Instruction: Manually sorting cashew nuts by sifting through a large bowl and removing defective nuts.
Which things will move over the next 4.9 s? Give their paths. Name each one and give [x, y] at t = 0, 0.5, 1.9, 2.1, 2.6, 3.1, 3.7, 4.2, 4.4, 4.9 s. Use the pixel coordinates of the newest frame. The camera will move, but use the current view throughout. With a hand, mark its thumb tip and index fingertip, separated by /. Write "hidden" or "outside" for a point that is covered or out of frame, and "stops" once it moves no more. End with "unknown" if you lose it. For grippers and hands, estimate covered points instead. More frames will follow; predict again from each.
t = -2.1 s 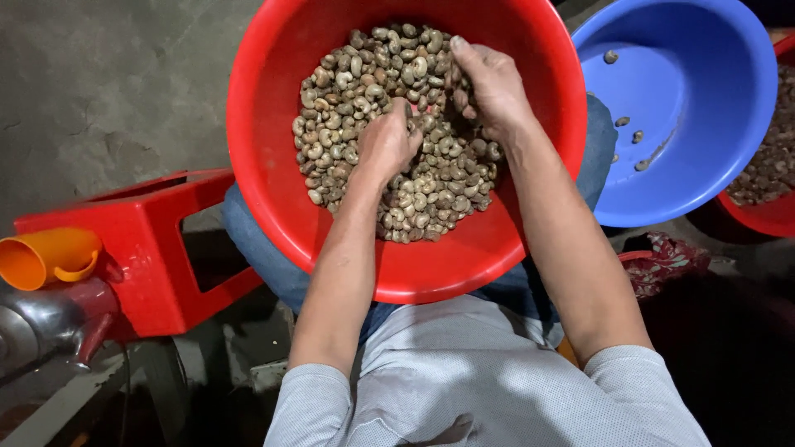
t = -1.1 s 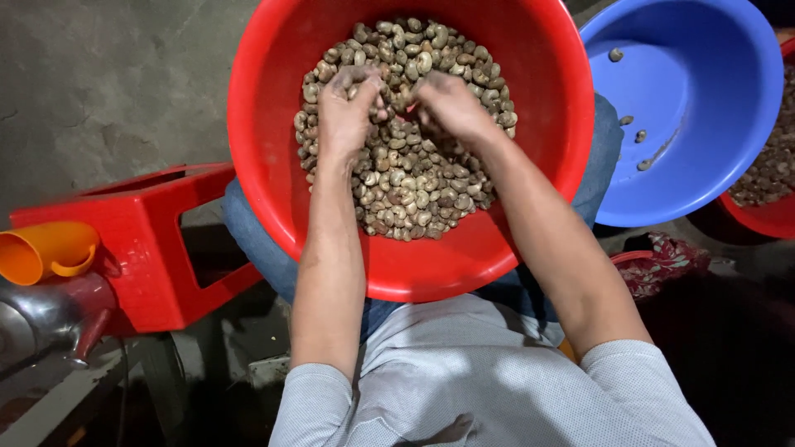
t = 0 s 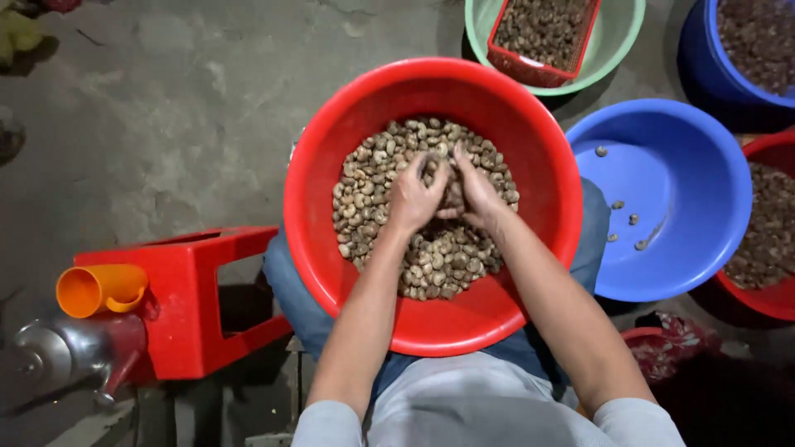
handful of raw cashew nuts: [447, 184] [475, 174] hidden hidden hidden hidden hidden hidden hidden hidden
left hand: [445, 167]/[441, 162] [430, 173]/[427, 167] [407, 188]/[411, 189] [395, 176]/[402, 169] [408, 205]/[402, 197] [415, 207]/[412, 200] [399, 183]/[397, 191] [400, 203]/[403, 208] [399, 208]/[396, 200] [409, 200]/[400, 202]
right hand: [462, 153]/[446, 174] [495, 131]/[468, 152] [561, 180]/[561, 165] [447, 219]/[447, 198] [446, 200]/[444, 197] [445, 209]/[446, 202] [431, 221]/[442, 215] [453, 199]/[452, 193] [442, 211]/[438, 206] [436, 223]/[425, 213]

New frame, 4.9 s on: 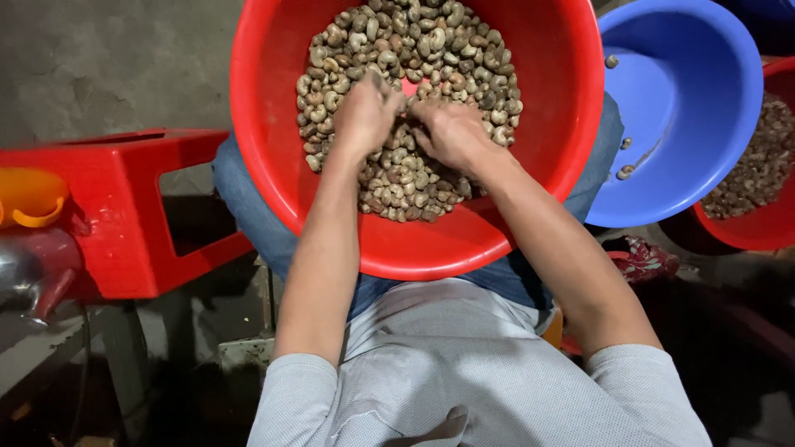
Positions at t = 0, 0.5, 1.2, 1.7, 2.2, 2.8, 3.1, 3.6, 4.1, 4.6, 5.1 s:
handful of raw cashew nuts: hidden hidden hidden [454, 76] [449, 90] [443, 105] [471, 87] [461, 94] [451, 101] [441, 108] [562, 68]
left hand: [398, 95]/[387, 97] [361, 45]/[368, 52] [355, 50]/[353, 45] [371, 115]/[372, 116] [395, 93]/[383, 99] [394, 83]/[390, 87] [416, 138]/[394, 107] [408, 150]/[394, 140] [411, 119]/[402, 124] [443, 94]/[451, 79] [436, 94]/[439, 84]
right hand: [428, 127]/[416, 114] [422, 97]/[414, 101] [384, 136]/[394, 106] [463, 45]/[452, 55] [409, 134]/[406, 103] [428, 74]/[412, 72] [478, 30]/[471, 63] [429, 134]/[440, 123] [415, 110]/[427, 115] [454, 56]/[417, 78] [589, 30]/[563, 40]

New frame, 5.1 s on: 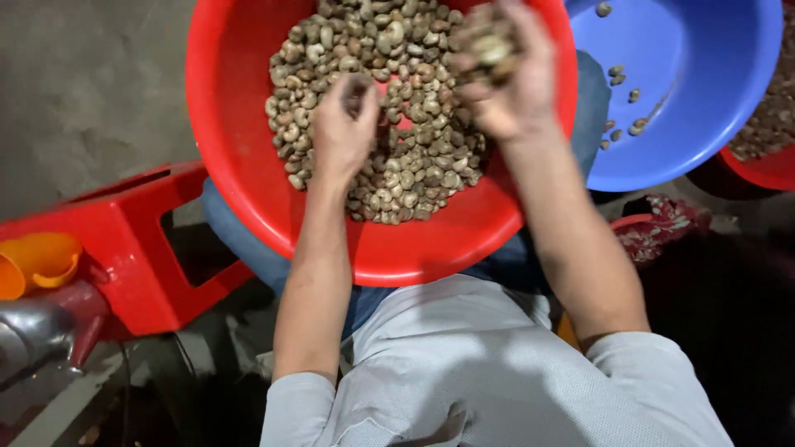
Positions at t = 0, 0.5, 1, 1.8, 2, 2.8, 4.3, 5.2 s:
handful of raw cashew nuts: [489, 50] [620, 95] hidden hidden hidden hidden hidden hidden
left hand: [376, 96]/[377, 85] [414, 147]/[413, 136] [349, 93]/[362, 95] [368, 120]/[370, 118] [346, 104]/[346, 105] [358, 133]/[365, 113] [378, 100]/[383, 83] [320, 74]/[325, 77]
right hand: [508, 4]/[485, 20] [649, 78]/[623, 68] [642, 34]/[650, 17] [420, 142]/[405, 125] [411, 135]/[395, 126] [413, 133]/[415, 109] [429, 48]/[400, 50] [374, 121]/[390, 125]

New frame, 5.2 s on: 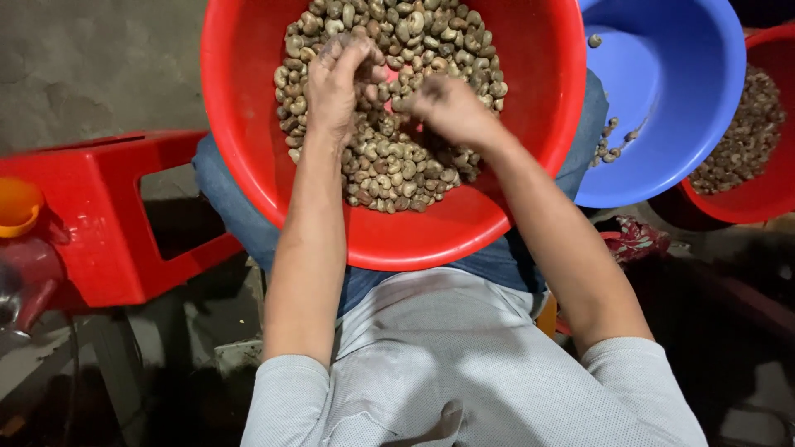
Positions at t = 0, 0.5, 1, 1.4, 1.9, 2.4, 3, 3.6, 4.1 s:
handful of raw cashew nuts: [465, 79] [465, 82] [459, 80] [453, 78] [448, 79] [442, 81] [445, 76] [445, 68] [678, 61]
handful of raw cashew nuts: [365, 82] hidden hidden hidden [343, 65] hidden hidden hidden hidden
left hand: [366, 46]/[370, 50] [372, 122]/[377, 132] [402, 128]/[376, 114] [397, 128]/[381, 97] [334, 40]/[344, 25] [377, 82]/[374, 63] [398, 90]/[392, 75] [413, 37]/[400, 18] [366, 82]/[355, 29]
right hand: [404, 105]/[417, 112] [462, 24]/[461, 62] [435, 99]/[438, 86] [452, 48]/[454, 58] [412, 104]/[418, 87] [434, 40]/[420, 36] [458, 34]/[444, 35] [464, 12]/[440, 28] [728, 35]/[695, 36]

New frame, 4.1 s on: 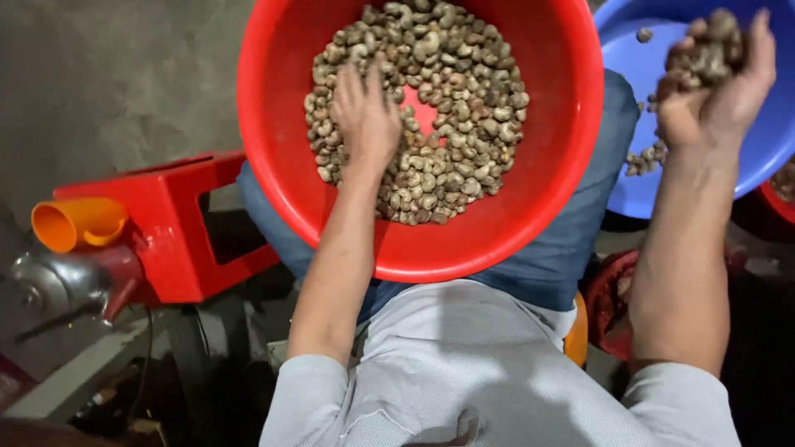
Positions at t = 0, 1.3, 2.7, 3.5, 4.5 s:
left hand: [389, 100]/[376, 54] [411, 113]/[405, 89] [399, 129]/[394, 111] [374, 61]/[379, 65] [398, 124]/[397, 128]
right hand: [768, 18]/[728, 23] [453, 80]/[448, 64] [417, 108]/[424, 90] [458, 4]/[444, 13] [433, 123]/[435, 101]

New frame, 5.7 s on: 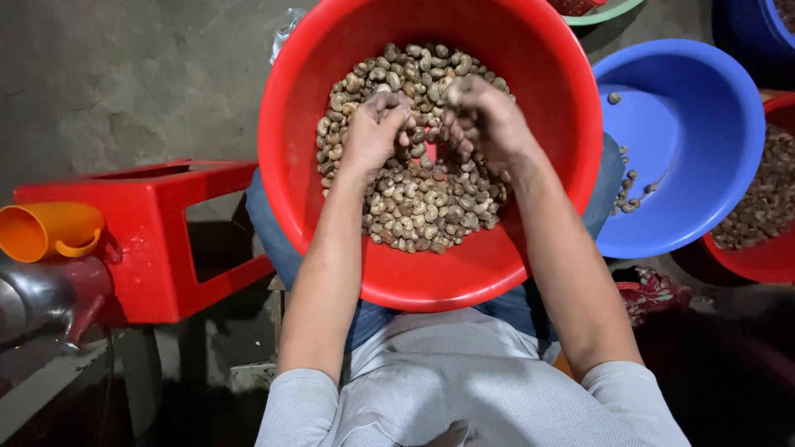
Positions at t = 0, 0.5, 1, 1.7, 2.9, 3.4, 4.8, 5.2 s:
handful of raw cashew nuts: [463, 124] hidden hidden hidden [455, 123] hidden [437, 132] [446, 126]
left hand: [406, 108]/[410, 104] [411, 136]/[415, 128] [412, 145]/[416, 133] [399, 88]/[408, 92] [402, 124]/[403, 123] [414, 141]/[403, 136] [439, 108]/[437, 101] [459, 116]/[449, 103]
right hand: [457, 96]/[447, 96] [445, 93]/[451, 84] [436, 105]/[445, 101] [442, 100]/[457, 89] [457, 84]/[446, 86] [425, 159]/[432, 155] [439, 83]/[419, 102] [458, 69]/[428, 92]

